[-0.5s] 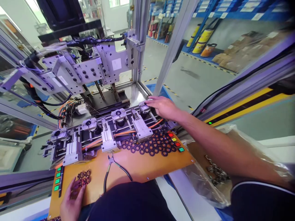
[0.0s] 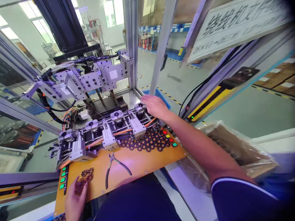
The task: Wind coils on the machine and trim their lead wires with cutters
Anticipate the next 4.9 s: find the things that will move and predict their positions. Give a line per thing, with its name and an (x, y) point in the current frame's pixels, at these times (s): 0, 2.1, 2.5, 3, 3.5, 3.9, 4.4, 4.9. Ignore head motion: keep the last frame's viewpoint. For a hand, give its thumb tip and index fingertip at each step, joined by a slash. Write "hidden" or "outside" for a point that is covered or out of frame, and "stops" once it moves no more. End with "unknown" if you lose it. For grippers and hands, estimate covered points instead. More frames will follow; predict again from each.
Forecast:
red wire-wound stator coil: (83, 182) outside outside outside outside outside outside outside
left hand: (88, 183)/(80, 176) outside outside outside outside outside outside outside

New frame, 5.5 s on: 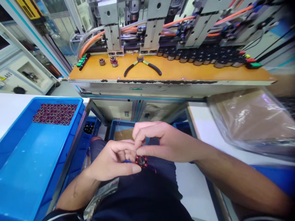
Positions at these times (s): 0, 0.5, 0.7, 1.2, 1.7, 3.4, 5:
red wire-wound stator coil: (141, 161) (133, 154) (134, 153) (133, 156) (131, 155) (133, 151) (134, 160)
left hand: (140, 171)/(145, 154) (134, 166)/(136, 144) (136, 166)/(137, 148) (136, 171)/(135, 151) (136, 175)/(135, 148) (133, 160)/(137, 146) (124, 168)/(139, 155)
right hand: (136, 153)/(137, 153) (143, 143)/(150, 151) (141, 147)/(145, 155) (140, 150)/(144, 161) (139, 154)/(143, 163) (142, 150)/(139, 155) unknown

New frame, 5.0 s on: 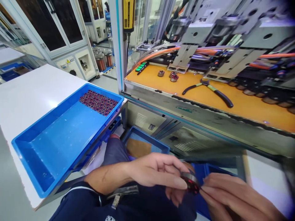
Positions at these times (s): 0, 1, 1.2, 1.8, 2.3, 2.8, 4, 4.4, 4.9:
red wire-wound stator coil: (190, 183) (186, 163) (195, 173) (198, 164) (193, 164) (204, 168) (185, 160) (189, 166) (175, 154)
left hand: (183, 186)/(191, 179) (184, 186)/(175, 164) (177, 163)/(179, 156) (198, 183)/(184, 164) (191, 178)/(193, 163) (177, 144)/(179, 143) (185, 169)/(198, 162) (185, 170)/(198, 167) (172, 162)/(183, 161)

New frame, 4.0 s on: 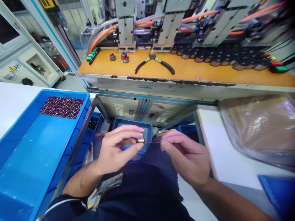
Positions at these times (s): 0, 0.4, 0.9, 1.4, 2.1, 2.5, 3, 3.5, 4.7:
red wire-wound stator coil: (140, 139) (140, 143) (131, 137) (110, 130) (126, 131) (126, 133) (127, 133) (128, 135) (130, 138)
wire cutters with black and green handles: (153, 61) (153, 61) (153, 61) (152, 91) (149, 154) (147, 152) (147, 152) (156, 150) (151, 155)
left hand: (142, 147)/(146, 138) (140, 148)/(146, 142) (129, 146)/(134, 143) (113, 138)/(113, 134) (125, 138)/(127, 133) (126, 141)/(129, 135) (127, 141)/(130, 135) (127, 145)/(120, 139) (126, 146)/(118, 138)
right hand: (164, 141)/(165, 147) (160, 145)/(153, 145) (144, 79)/(149, 81) unknown

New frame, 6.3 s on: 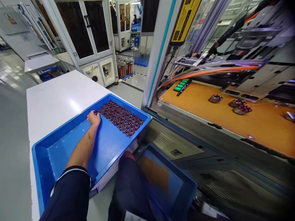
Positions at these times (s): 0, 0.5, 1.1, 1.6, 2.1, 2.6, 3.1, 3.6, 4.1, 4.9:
red wire-wound stator coil: (96, 113) (95, 110) (99, 111) (102, 112) stops
copper wire-wound stator coil: (215, 98) (215, 98) (215, 98) (215, 128) outside outside outside outside outside outside
left hand: (98, 112)/(95, 111) (99, 107)/(96, 106) (229, 87)/(220, 80) (253, 150)/(223, 106) unknown

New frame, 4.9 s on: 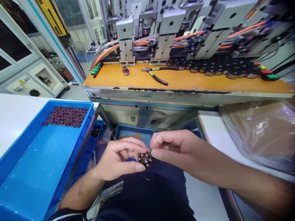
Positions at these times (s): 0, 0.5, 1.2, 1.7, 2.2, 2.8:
copper wire-wound stator coil: (145, 160) (145, 163) (145, 166) (146, 170) (147, 162) (145, 152)
left hand: (146, 172)/(148, 152) (146, 177)/(150, 154) (149, 187)/(151, 159) (144, 188)/(151, 164) (152, 180)/(153, 157) (146, 173)/(142, 153)
right hand: (151, 152)/(157, 160) (151, 156)/(155, 166) (162, 176)/(169, 187) (157, 173)/(154, 172) (159, 161)/(154, 164) (157, 153)/(154, 158)

